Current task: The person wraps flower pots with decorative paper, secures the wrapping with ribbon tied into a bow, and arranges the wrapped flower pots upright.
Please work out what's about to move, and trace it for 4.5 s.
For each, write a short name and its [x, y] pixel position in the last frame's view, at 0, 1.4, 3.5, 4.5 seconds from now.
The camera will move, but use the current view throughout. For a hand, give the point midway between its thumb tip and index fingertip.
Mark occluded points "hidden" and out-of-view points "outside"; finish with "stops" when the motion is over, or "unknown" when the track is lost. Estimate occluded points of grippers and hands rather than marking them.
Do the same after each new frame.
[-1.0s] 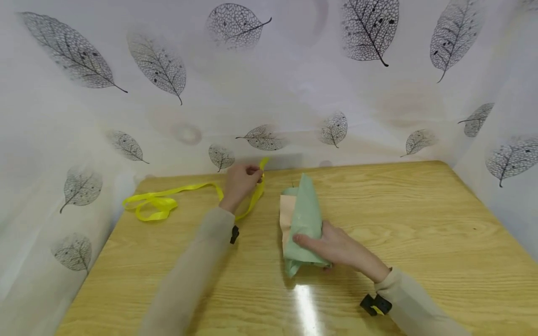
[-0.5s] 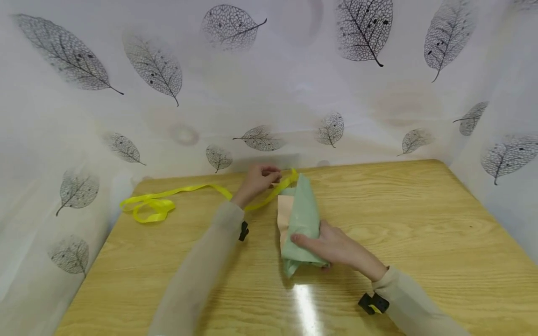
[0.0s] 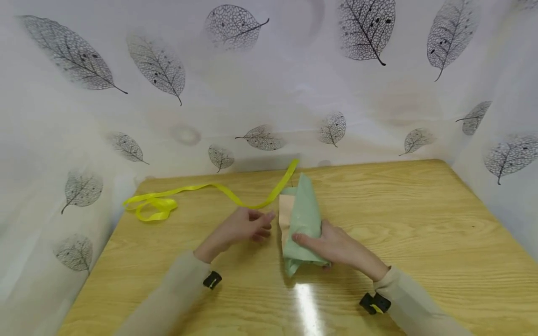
flower pot wrapped in green paper: [301, 224] [291, 225] stops
yellow ribbon: [195, 187] [195, 187] [245, 193] [243, 196]
left hand: [272, 217] [286, 241] stops
right hand: [300, 234] [302, 224] [401, 195] [328, 207]

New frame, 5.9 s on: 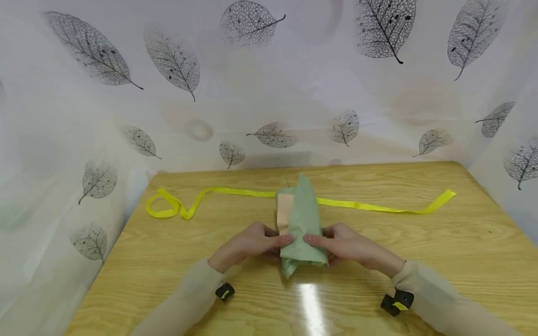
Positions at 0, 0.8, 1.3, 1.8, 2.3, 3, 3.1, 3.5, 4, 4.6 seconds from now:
flower pot wrapped in green paper: [300, 224] [307, 231] [305, 208] [303, 199] [297, 186] [295, 187] [296, 190] [294, 194] [295, 194] [299, 197]
yellow ribbon: [261, 194] [261, 194] [261, 194] [261, 194] [261, 194] [261, 194] [261, 194] [261, 194] [332, 191] [359, 211]
left hand: [289, 244] [292, 251] [291, 235] [290, 224] [284, 195] [281, 200] [280, 204] [281, 209] [282, 208] [286, 211]
right hand: [307, 239] [312, 248] [312, 228] [310, 217] [304, 200] [300, 191] [300, 196] [300, 197] [301, 196] [305, 204]

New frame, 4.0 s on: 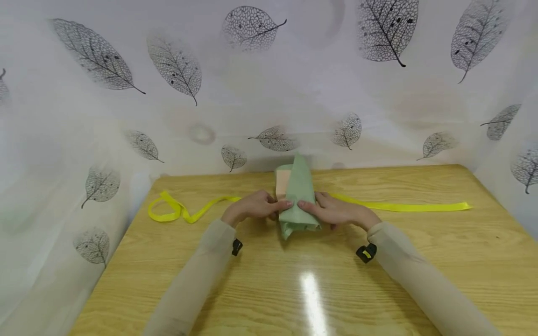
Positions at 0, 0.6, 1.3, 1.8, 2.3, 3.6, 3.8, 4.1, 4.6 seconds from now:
yellow ribbon: [333, 196] [361, 216] [354, 217] [354, 217] [354, 217] [354, 217] [354, 217] [354, 217] [319, 218]
left hand: [284, 212] [287, 215] [285, 218] [279, 222] [282, 222] [288, 222] [287, 221] [253, 196] unknown
right hand: [303, 200] [307, 208] [307, 213] [305, 214] [306, 213] [304, 219] stops

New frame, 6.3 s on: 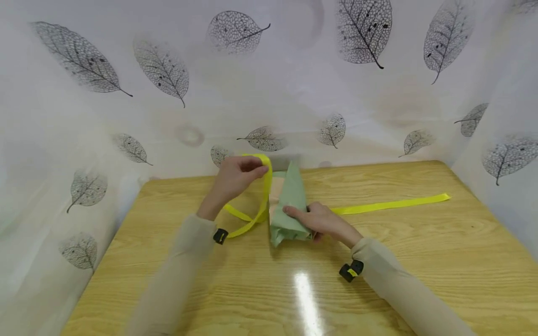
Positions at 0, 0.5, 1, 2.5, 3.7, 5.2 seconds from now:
yellow ribbon: [261, 216] [261, 214] [267, 193] [264, 194] [266, 189] hidden
left hand: [267, 169] [279, 189] [279, 213] [283, 220] stops
right hand: [292, 217] [292, 218] [292, 216] [295, 178] [384, 177] unknown

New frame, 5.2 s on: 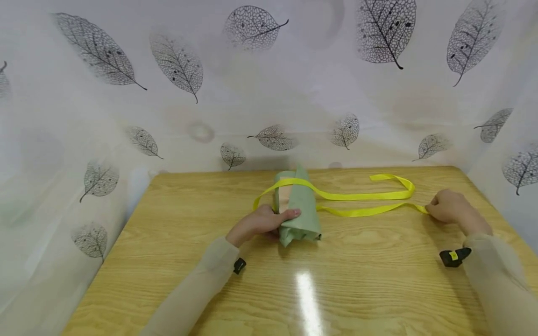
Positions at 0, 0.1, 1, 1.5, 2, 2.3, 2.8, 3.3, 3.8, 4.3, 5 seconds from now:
flower pot wrapped in green paper: [297, 204] [297, 204] [296, 205] [297, 211] [297, 216] [296, 205] stops
yellow ribbon: hidden [295, 182] [295, 182] [281, 184] [283, 184] [283, 184] [295, 183] [294, 184] [294, 187] [298, 189] [296, 194]
left hand: [292, 219] [292, 219] [291, 219] [291, 220] [289, 221] [291, 215] [295, 212] [286, 217] [286, 200] [289, 195] [280, 197]

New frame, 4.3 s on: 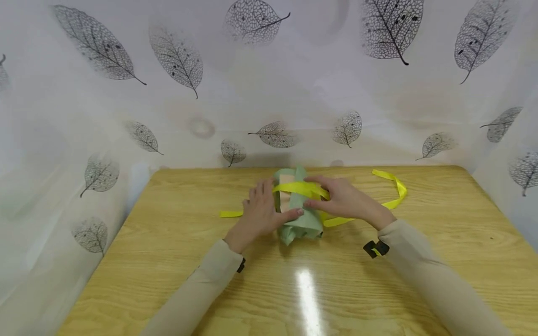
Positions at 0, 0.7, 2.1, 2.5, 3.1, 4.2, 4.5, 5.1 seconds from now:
yellow ribbon: [298, 189] [296, 194] [292, 197] [292, 199] [303, 200] [305, 205] stops
left hand: [289, 193] [280, 195] [222, 208] [243, 200] [298, 210] [298, 210] [297, 211] [298, 206]
right hand: [305, 194] [302, 204] [302, 205] [303, 206] [310, 203] [316, 227] [321, 220] [321, 217]

